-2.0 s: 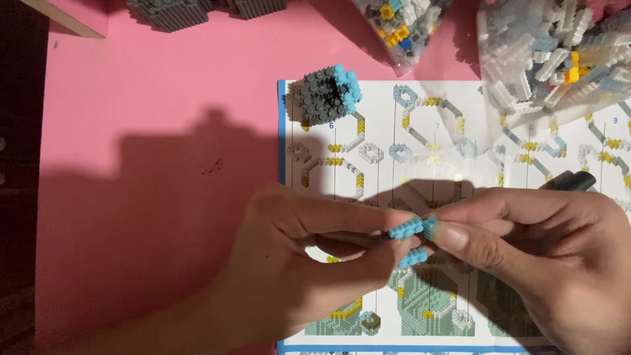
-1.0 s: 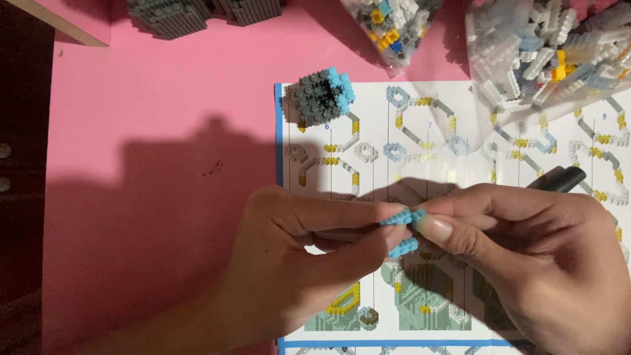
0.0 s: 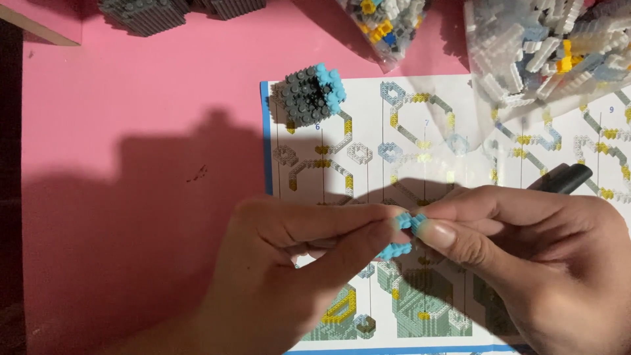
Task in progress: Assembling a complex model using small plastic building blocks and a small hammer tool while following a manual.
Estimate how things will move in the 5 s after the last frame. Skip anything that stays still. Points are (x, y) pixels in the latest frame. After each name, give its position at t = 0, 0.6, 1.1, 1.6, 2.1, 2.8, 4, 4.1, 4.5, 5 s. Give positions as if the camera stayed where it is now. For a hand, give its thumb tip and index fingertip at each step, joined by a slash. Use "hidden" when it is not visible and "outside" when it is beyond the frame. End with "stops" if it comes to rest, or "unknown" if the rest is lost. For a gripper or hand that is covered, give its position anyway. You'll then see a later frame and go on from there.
light blue block ring assembly: (397, 235) (398, 239) (396, 240) (399, 239) (397, 233) (411, 245) (399, 254) (393, 252) (366, 203) (351, 181)
left hand: (384, 238)/(402, 212) (381, 236)/(404, 221) (377, 235)/(397, 218) (382, 240)/(399, 221) (383, 241)/(400, 222) (413, 289)/(412, 229) (385, 274)/(376, 246) (383, 265)/(380, 243) (353, 208)/(368, 170) (330, 174)/(347, 165)
right hand: (439, 224)/(425, 224) (443, 226)/(425, 223) (442, 225)/(423, 222) (444, 227)/(425, 221) (433, 224)/(422, 218) (444, 236)/(446, 216) (415, 267)/(422, 235) (412, 266)/(428, 229) (510, 330)/(588, 349) unknown

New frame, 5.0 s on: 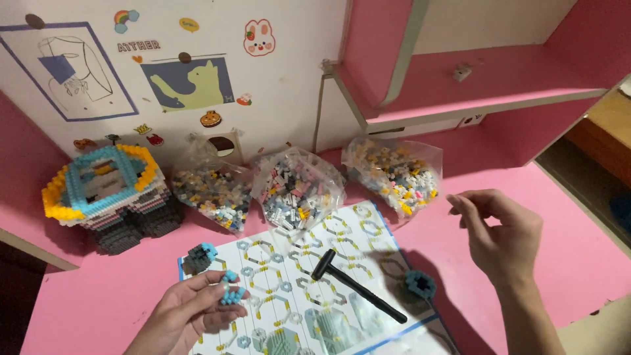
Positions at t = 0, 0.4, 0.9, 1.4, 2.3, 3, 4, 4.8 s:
light blue block ring assembly: (232, 288) (229, 291) (237, 296) (240, 296) (243, 297) (245, 271) (237, 271) (241, 277)
small light blue block: hidden hidden hidden hidden (408, 196) (278, 255) (270, 272) (273, 284)
left hand: (215, 284)/(231, 282) (211, 291)/(227, 280) (221, 294)/(234, 289) (223, 296)/(238, 285) (229, 297)/(244, 293) (245, 286)/(255, 271) (233, 274)/(251, 271) (231, 283)/(243, 268)
right hand: (454, 197)/(454, 195) (400, 183)/(403, 177) (405, 209)/(408, 181) (410, 174)/(409, 178) (413, 202)/(415, 194) (279, 264)/(283, 257) (278, 271)/(268, 270) (283, 277)/(275, 277)

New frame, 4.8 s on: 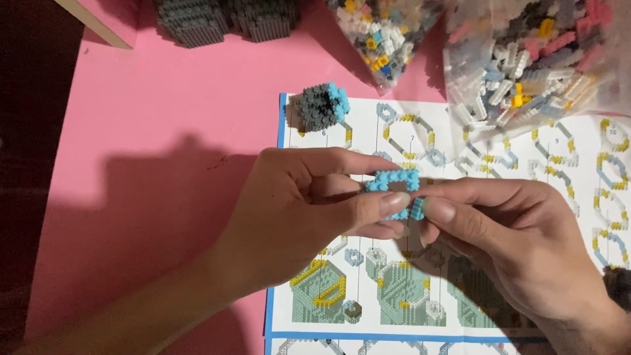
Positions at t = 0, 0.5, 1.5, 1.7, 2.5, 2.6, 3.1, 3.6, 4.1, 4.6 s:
small light blue block: (418, 208) (412, 211) (409, 222) (409, 221) (402, 213) stops
left hand: (380, 200)/(390, 171) (380, 198)/(390, 171) (390, 202)/(397, 187) (387, 204)/(394, 186) (377, 198)/(384, 183) (375, 199)/(381, 183) (380, 207)/(388, 179) (381, 205)/(380, 178) (379, 213)/(377, 180) (377, 209)/(378, 179)
right hand: (446, 209)/(421, 195) (440, 213)/(417, 202) (432, 219)/(416, 217) (431, 218)/(416, 214) (421, 213)/(406, 207) (420, 213)/(404, 207) (422, 213)/(407, 203) (416, 214)/(402, 207) stops

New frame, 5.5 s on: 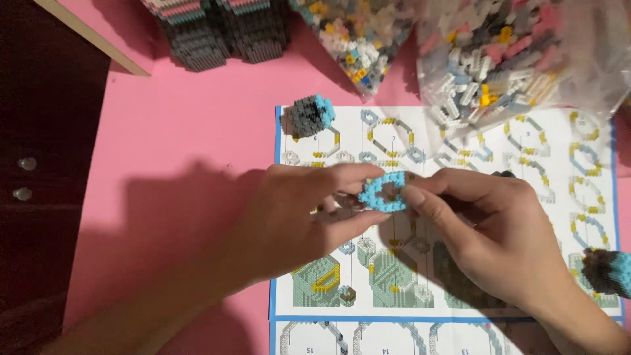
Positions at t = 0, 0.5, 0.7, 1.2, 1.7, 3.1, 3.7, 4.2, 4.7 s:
light blue block ring assembly: (384, 192) (384, 241) (384, 241) (381, 244) (383, 249) stops
small black hammer: (505, 177) (505, 177) (505, 177) (544, 285) (489, 316) (461, 292) (480, 297) (459, 293) (430, 280)
left hand: (383, 230)/(384, 172) (379, 282)/(384, 225) (382, 283)/(385, 219) (371, 272)/(372, 234) (372, 276)/(379, 243) (367, 276)/(376, 244) (364, 271)/(378, 240) (364, 270)/(376, 220) (367, 274)/(369, 230)
right hand: (419, 197)/(407, 195) (530, 279)/(552, 246) (531, 279)/(559, 257) (561, 334)/(577, 333) outside/(515, 352) (482, 327)/(500, 325) (495, 334)/(516, 337) (480, 330)/(500, 331) (453, 323)/(469, 314)

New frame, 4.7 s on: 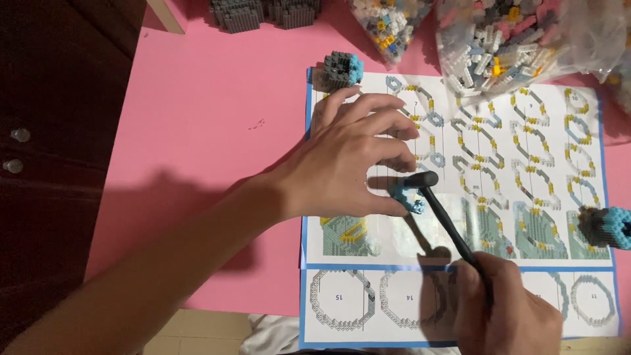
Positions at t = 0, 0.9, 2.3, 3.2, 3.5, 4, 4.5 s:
light blue block ring assembly: (409, 196) (407, 193) (407, 194) (409, 195) (432, 174) (401, 92) (403, 109)
small black hammer: (450, 229) (466, 252) (474, 233) (471, 257) (525, 199) (500, 155) (500, 155)
left hand: (398, 216)/(400, 176) (392, 229)/(399, 173) (394, 214)/(410, 181) (396, 213)/(407, 182) (413, 195)/(436, 158) (400, 117)/(390, 67) (397, 111)/(402, 74)
right hand: (469, 270)/(482, 263) (471, 284)/(491, 283) (500, 276)/(516, 271) (504, 292)/(519, 291) (542, 252)/(556, 252) (477, 178)/(493, 161) (422, 112)/(419, 96)

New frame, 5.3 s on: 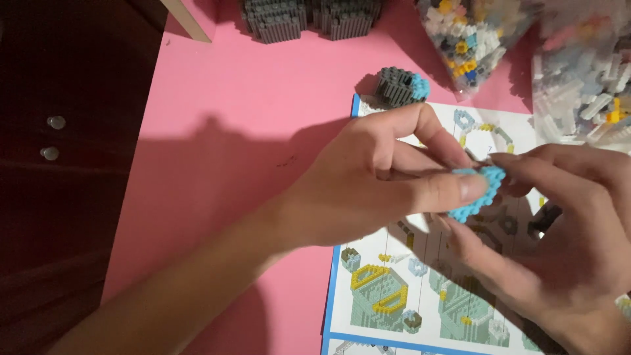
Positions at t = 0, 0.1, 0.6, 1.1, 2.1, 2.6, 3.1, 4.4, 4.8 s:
light blue block ring assembly: (474, 191) (463, 200) (413, 206) (413, 206) (441, 157) (438, 174) (444, 180) hidden hidden
clear bag of white, gray and pink blocks: (587, 79) (587, 79) (587, 79) (587, 79) (587, 79) (587, 79) outside outside outside
left hand: (473, 191)/(456, 173) (458, 171)/(460, 154) (431, 103)/(419, 134) (400, 39)/(395, 103) (459, 156)/(470, 173) (470, 169)/(468, 193) (477, 186)/(474, 198) outside outside
right hand: (448, 212)/(514, 155) (447, 217)/(505, 163) (426, 242)/(433, 194) (411, 235)/(434, 183) outside outside (626, 1)/outside outside outside

